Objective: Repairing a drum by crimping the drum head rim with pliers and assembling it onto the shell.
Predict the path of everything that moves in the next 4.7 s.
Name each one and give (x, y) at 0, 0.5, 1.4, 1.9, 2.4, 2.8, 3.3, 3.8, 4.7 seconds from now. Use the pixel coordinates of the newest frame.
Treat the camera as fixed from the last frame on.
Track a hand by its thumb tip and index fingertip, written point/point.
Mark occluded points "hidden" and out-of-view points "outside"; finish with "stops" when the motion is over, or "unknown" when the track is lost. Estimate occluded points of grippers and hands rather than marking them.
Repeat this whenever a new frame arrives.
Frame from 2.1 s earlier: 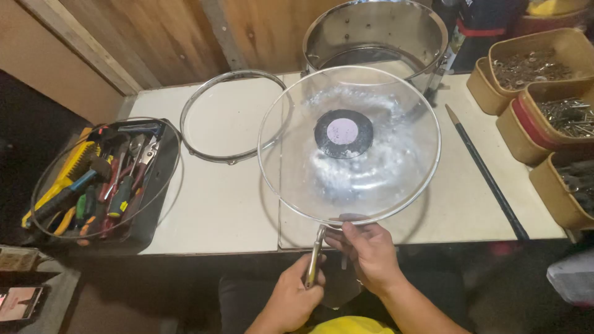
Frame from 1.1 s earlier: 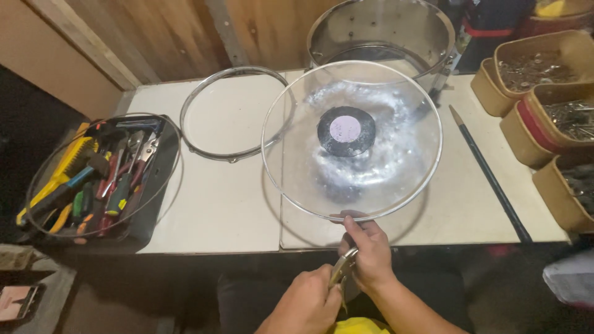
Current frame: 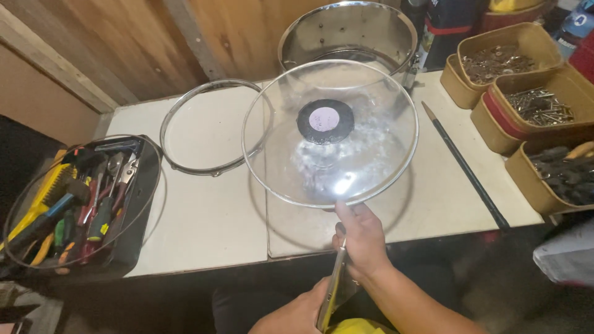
metal locking pliers: (334, 283) (338, 277) (315, 259) (314, 256) (300, 255) stops
left hand: outside/(352, 267) (348, 329)/(354, 276) (319, 305)/(326, 262) (318, 298)/(324, 274) (309, 274)/(310, 266) (304, 274)/(304, 270) (302, 292)/(309, 264) (303, 290)/(312, 270) (306, 279)/(311, 271)
right hand: (339, 201)/(351, 221) (341, 197)/(355, 218) (340, 208)/(333, 206) (337, 209)/(333, 210) (328, 221)/(321, 221) (328, 224)/(320, 221) (330, 223)/(326, 219) (328, 225)/(325, 220) (322, 227)/(321, 223)

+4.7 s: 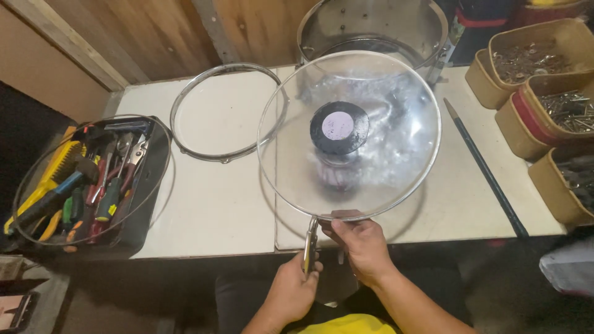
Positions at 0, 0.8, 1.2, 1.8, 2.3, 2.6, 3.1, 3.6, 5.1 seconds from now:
clear drum head with black center patch: (346, 134) (345, 134) (353, 137) (347, 139) (346, 140) (347, 141) (349, 142) (349, 143) (333, 131)
metal locking pliers: (309, 248) (310, 247) (306, 249) (308, 248) (307, 248) (305, 248) (305, 248) (304, 248) (324, 286)
left hand: (313, 272)/(319, 265) (318, 268)/(319, 261) (320, 270)/(312, 267) (313, 265)/(312, 261) (312, 264)/(311, 262) (319, 267)/(308, 263) (312, 261)/(309, 262) (299, 269)/(311, 248) outside/(311, 328)
right hand: (333, 222)/(332, 217) (330, 223)/(328, 217) (328, 228)/(325, 221) (346, 229)/(341, 223) (341, 227)/(337, 221) (338, 229)/(335, 223) (339, 228)/(337, 224) (339, 229)/(338, 225) (340, 212)/(342, 220)

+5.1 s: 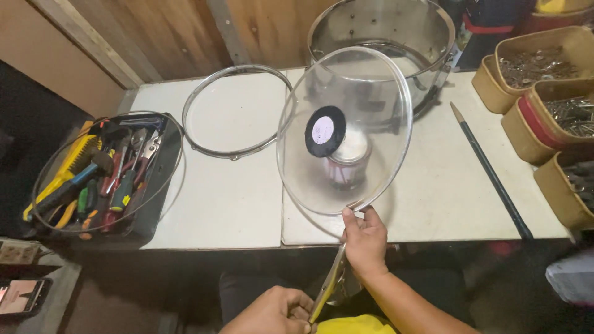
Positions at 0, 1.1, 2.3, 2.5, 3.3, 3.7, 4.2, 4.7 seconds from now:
clear drum head with black center patch: (342, 131) (324, 139) (360, 134) stops
metal locking pliers: (329, 281) (263, 270) (318, 258) (319, 254) (318, 247) (313, 244) stops
left hand: (310, 329)/(316, 321) (277, 301)/(283, 255) (320, 304)/(328, 233) (317, 300)/(325, 232) (312, 287)/(326, 267) (311, 271)/(320, 257) (316, 262)/(308, 265) (326, 264)/(314, 263)
right hand: (347, 210)/(349, 218) (346, 205)/(349, 195) (350, 215)/(338, 211) (351, 215)/(338, 207) (351, 218)/(357, 212) (350, 218)/(354, 215) stops

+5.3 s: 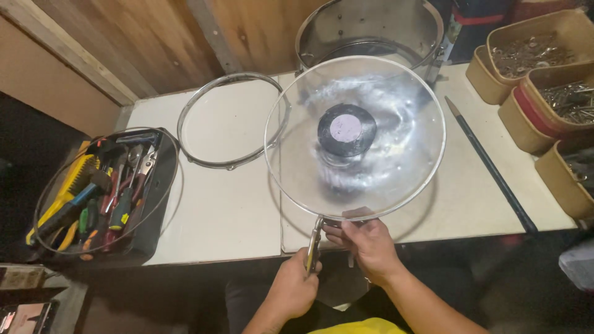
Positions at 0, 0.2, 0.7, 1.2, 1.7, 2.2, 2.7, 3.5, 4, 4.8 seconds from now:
left hand: (310, 274)/(316, 268) (309, 279)/(318, 268) (319, 266)/(320, 261) (319, 265)/(312, 263) (325, 265)/(321, 267) (323, 263)/(319, 263) (327, 263)/(322, 265) (330, 264)/(321, 263) (330, 256)/(326, 261) (332, 255)/(329, 260)
right hand: (343, 222)/(340, 220) (342, 223)/(343, 219) (339, 224)/(339, 220) (338, 225)/(339, 219) (337, 226)/(336, 223) (337, 227)/(333, 221) (337, 226)/(336, 221) (336, 237)/(341, 228) (314, 316)/(309, 319) (309, 318)/(312, 320)

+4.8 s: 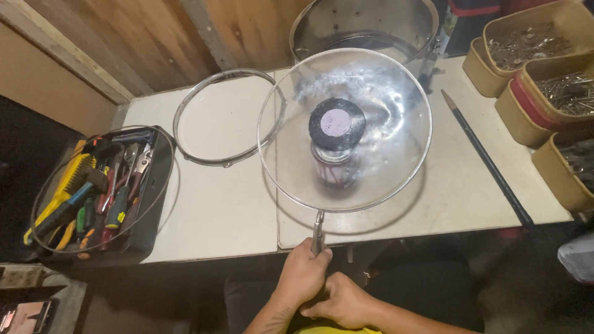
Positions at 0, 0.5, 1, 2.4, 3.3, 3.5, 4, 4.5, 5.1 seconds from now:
clear drum head with black center patch: (343, 129) (340, 131) (339, 132) (339, 135) (357, 130) (355, 125) (358, 126) (355, 129) (353, 128)
metal locking pliers: (317, 236) (313, 237) (308, 237) (309, 240) (320, 237) (318, 243) (320, 245) (326, 251) (329, 250)
left hand: (327, 250)/(324, 255) (323, 250)/(319, 255) (320, 250)/(316, 242) (323, 251)/(316, 244) (327, 259)/(328, 247) (331, 285)/(326, 266) (322, 274)/(322, 268) (327, 294)/(333, 265) (328, 295)/(335, 269)
right hand: (303, 313)/(307, 314) (343, 220)/(337, 218) (339, 216)/(330, 215) (332, 220)/(325, 216) (310, 234)/(315, 223) (311, 229)/(315, 218) (324, 220)/(317, 211) (350, 213)/(343, 210) (346, 213)/(338, 209)

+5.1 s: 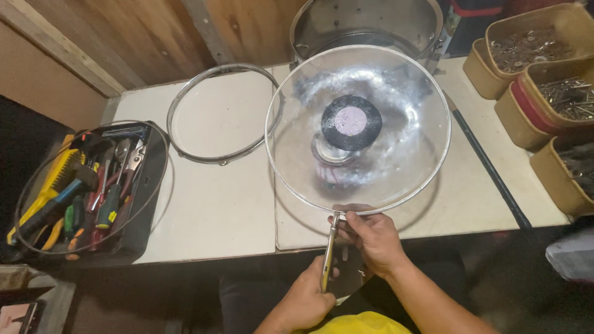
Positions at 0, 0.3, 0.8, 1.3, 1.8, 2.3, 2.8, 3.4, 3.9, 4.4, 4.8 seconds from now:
left hand: (328, 297)/(335, 271) (328, 294)/(333, 271) (331, 278)/(330, 276) (330, 283)/(333, 269) (330, 295)/(336, 262) (326, 281)/(327, 277) (325, 290)/(332, 261) (324, 281)/(328, 271) (324, 278)/(328, 268) (324, 287)/(328, 270) (321, 283)/(330, 253)

